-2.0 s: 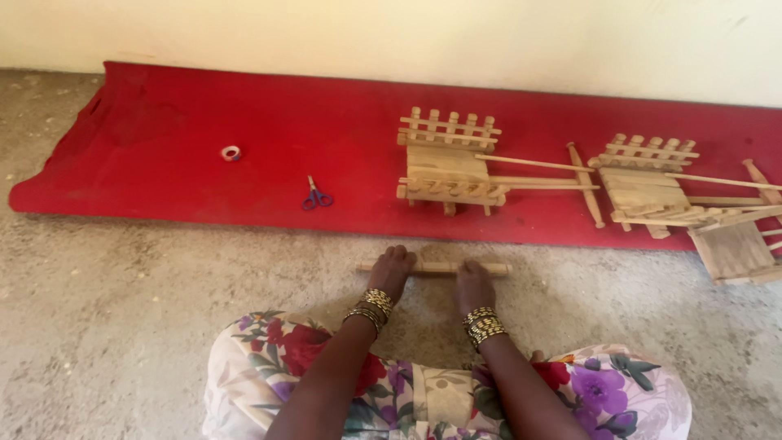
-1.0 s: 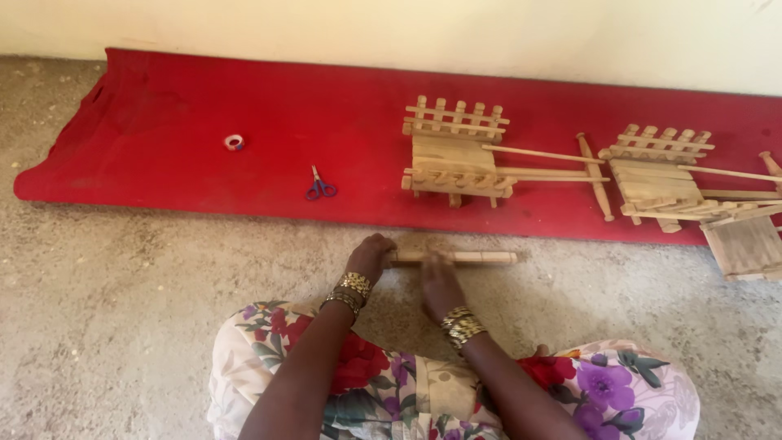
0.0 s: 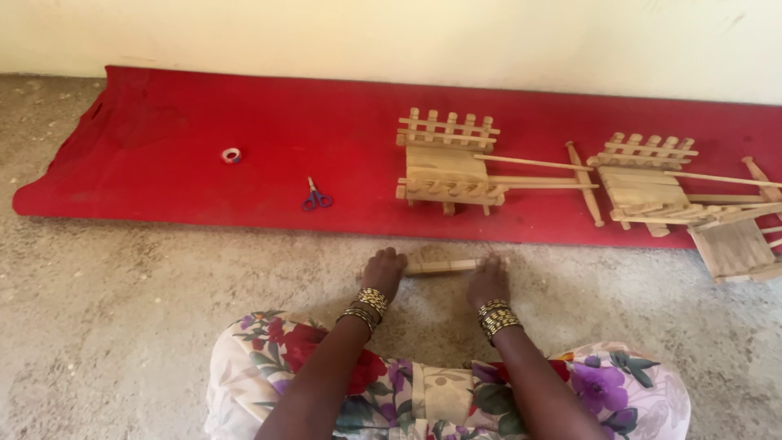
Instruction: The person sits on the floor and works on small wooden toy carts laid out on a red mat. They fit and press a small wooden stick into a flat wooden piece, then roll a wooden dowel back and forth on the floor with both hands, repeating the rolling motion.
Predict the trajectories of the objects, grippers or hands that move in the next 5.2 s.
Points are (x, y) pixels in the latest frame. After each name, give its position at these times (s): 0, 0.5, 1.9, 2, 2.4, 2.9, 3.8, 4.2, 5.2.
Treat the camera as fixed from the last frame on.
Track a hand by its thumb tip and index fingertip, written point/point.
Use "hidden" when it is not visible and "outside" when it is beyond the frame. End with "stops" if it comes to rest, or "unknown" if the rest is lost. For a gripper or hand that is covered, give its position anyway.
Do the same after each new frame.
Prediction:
left hand: (399, 266)/(401, 262) (397, 268)/(399, 266) (398, 262)/(405, 256) (404, 266)/(400, 261) (393, 264)/(400, 260) (392, 266)/(398, 263) (387, 266)/(397, 259) (363, 263)/(366, 252) (366, 267)/(368, 263)
right hand: (475, 264)/(484, 247) (439, 287)/(451, 258) (449, 262)/(447, 257) (426, 274)/(423, 264) (451, 262)/(456, 259) (435, 280)/(436, 267) (434, 286)/(427, 264) (384, 281)/(377, 261) (473, 257)/(479, 248)

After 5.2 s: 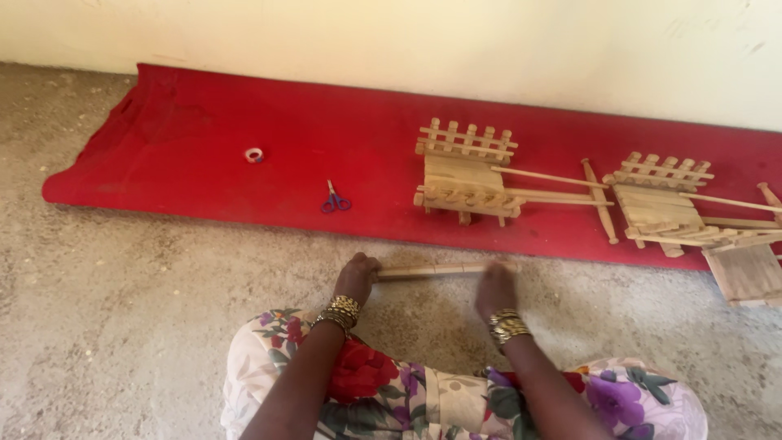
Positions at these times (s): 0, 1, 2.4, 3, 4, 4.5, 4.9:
right hand: (483, 268)/(489, 259) (494, 268)/(500, 265) (420, 295)/(414, 268) (490, 266)/(495, 269) (499, 275)/(500, 277) (390, 296)/(381, 269) (432, 289)/(436, 277)

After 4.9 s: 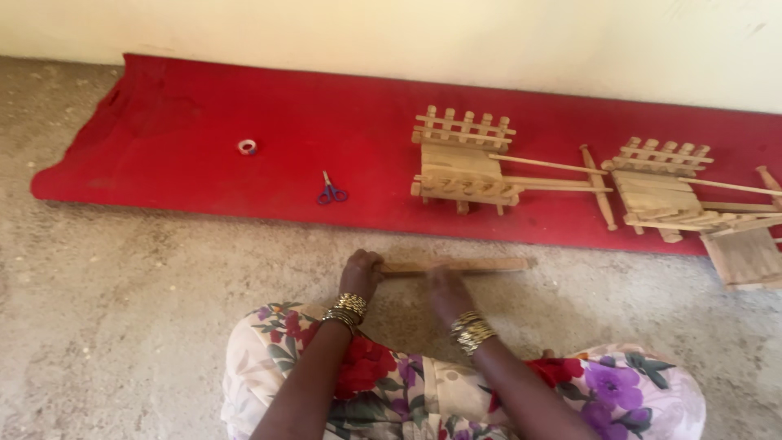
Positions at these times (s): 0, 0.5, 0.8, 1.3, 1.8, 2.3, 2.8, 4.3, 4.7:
light wooden dowel: (450, 265) (447, 265) (440, 268) (436, 270) (441, 278) (441, 277) (440, 278) (438, 276) (444, 267)
left hand: (382, 271)/(381, 261) (416, 265)/(420, 258) (414, 268)/(421, 266) (414, 275)/(412, 265) (413, 274)/(415, 272) (417, 278)/(418, 273) (419, 281)/(417, 274) (405, 284)/(400, 270) (410, 268)/(407, 259)
right hand: (431, 279)/(434, 267) (471, 279)/(474, 255) (490, 261)/(491, 262) (481, 266)/(482, 268) (446, 282)/(444, 278) (505, 270)/(505, 273) (443, 279)/(446, 281) (492, 272)/(492, 276) (490, 264)/(487, 268)

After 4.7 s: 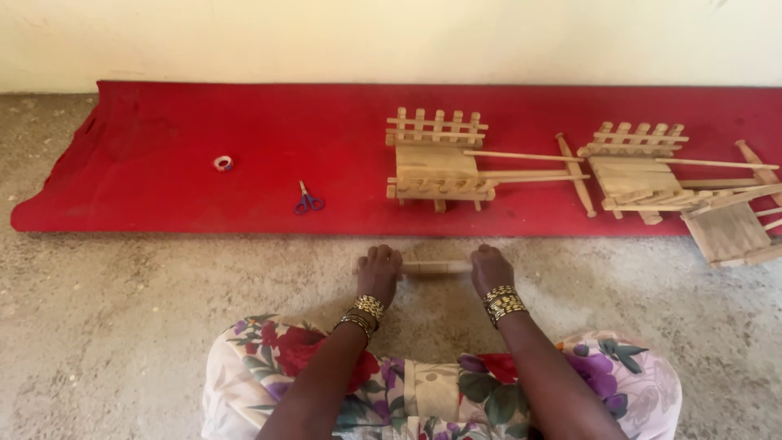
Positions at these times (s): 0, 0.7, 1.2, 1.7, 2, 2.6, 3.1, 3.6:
left hand: (399, 270)/(396, 261) (399, 266)/(401, 263) (403, 268)/(401, 267) (401, 266)/(404, 264) (370, 272)/(367, 262) (366, 258)/(369, 252) (375, 263)/(380, 257) (374, 262)/(379, 258)
right hand: (478, 260)/(476, 264) (467, 266)/(468, 266) (420, 286)/(421, 275) (485, 266)/(493, 268) (436, 266)/(439, 265) (367, 276)/(366, 260) (483, 265)/(486, 246) (384, 282)/(380, 271)

